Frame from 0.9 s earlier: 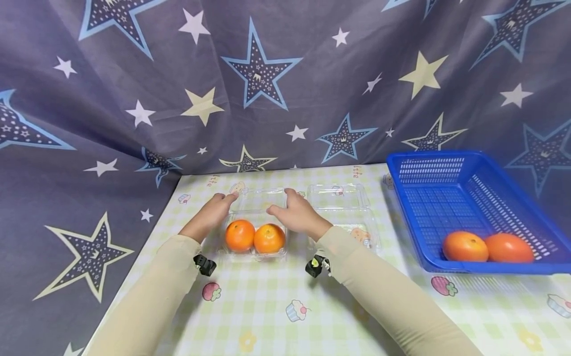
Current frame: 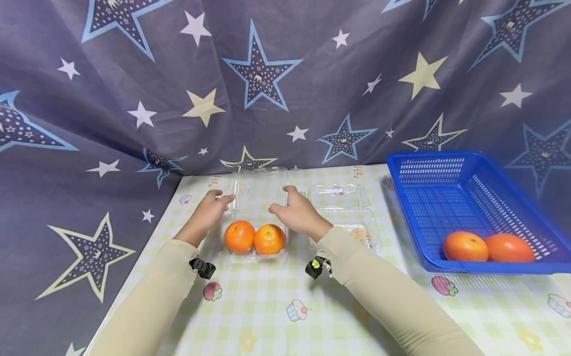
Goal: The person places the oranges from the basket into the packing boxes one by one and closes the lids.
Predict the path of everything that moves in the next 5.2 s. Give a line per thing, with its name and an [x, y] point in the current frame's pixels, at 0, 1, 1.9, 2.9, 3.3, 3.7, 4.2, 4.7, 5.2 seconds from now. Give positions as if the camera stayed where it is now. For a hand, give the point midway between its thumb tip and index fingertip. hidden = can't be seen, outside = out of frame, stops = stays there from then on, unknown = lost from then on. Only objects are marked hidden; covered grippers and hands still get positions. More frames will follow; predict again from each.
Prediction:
clear plastic clamshell box: [257, 220] [256, 222] [255, 232] [255, 234] [255, 236] [255, 236] [254, 236] stops
left hand: [221, 191] [211, 190] [205, 208] [211, 229] [212, 235] [214, 236] [213, 246] [213, 256] [212, 257]
right hand: [271, 196] [273, 199] [271, 218] [276, 227] [276, 233] [277, 235] [278, 235] [275, 243] [271, 258]

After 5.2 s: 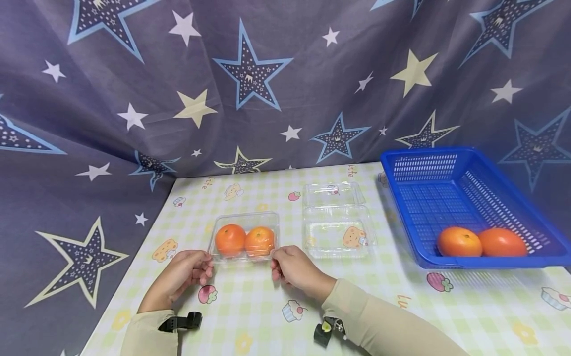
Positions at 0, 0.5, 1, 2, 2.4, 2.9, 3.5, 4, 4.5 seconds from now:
left hand: [206, 259] [206, 259] [207, 259] [207, 259] [207, 258] [206, 259] [206, 259] [199, 243] [222, 223]
right hand: [265, 259] [264, 258] [264, 258] [264, 259] [264, 259] [263, 259] [264, 258] [265, 264] [278, 256]

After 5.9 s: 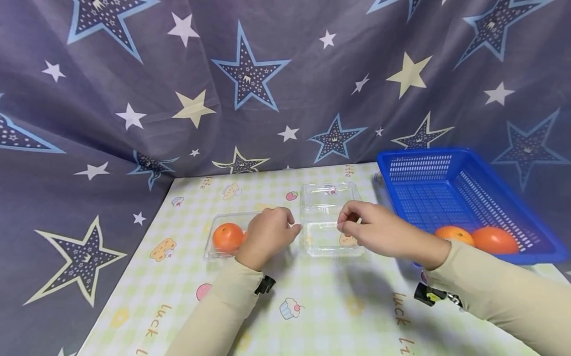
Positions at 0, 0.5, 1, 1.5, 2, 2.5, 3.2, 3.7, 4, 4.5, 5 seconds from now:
orange: [454, 237] [454, 237] [454, 237] [454, 237] [454, 237] [451, 240] [448, 240] [449, 241] [449, 239] [448, 235] [448, 226]
left hand: [289, 226] [293, 226] [294, 227] [292, 234] stops
right hand: [331, 225] [363, 216] [379, 212] [405, 215] [426, 221] [432, 233] [431, 241] [432, 239] [432, 235] [426, 231] [424, 223]

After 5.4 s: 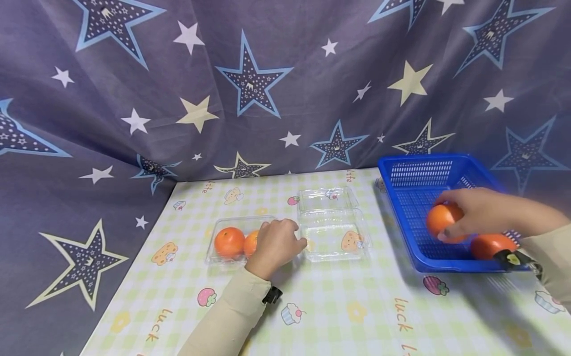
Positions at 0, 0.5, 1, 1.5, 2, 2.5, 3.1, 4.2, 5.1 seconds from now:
orange: [447, 222] [437, 214] [425, 207] [405, 203] [388, 201] [379, 199] [371, 198] [348, 209] [336, 220]
right hand: [425, 221] [415, 216] [407, 208] [386, 202] [373, 201] [368, 198] [365, 197] [332, 207] [319, 218]

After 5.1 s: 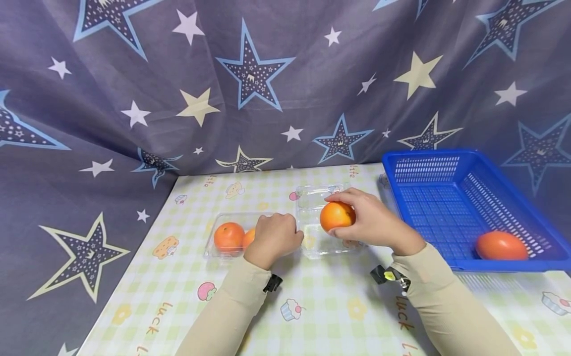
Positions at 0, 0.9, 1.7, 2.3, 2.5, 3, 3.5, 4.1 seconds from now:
orange: [337, 219] [332, 226] [324, 235] [321, 236] [319, 235] stops
right hand: [320, 216] [316, 224] [310, 234] [308, 233] stops

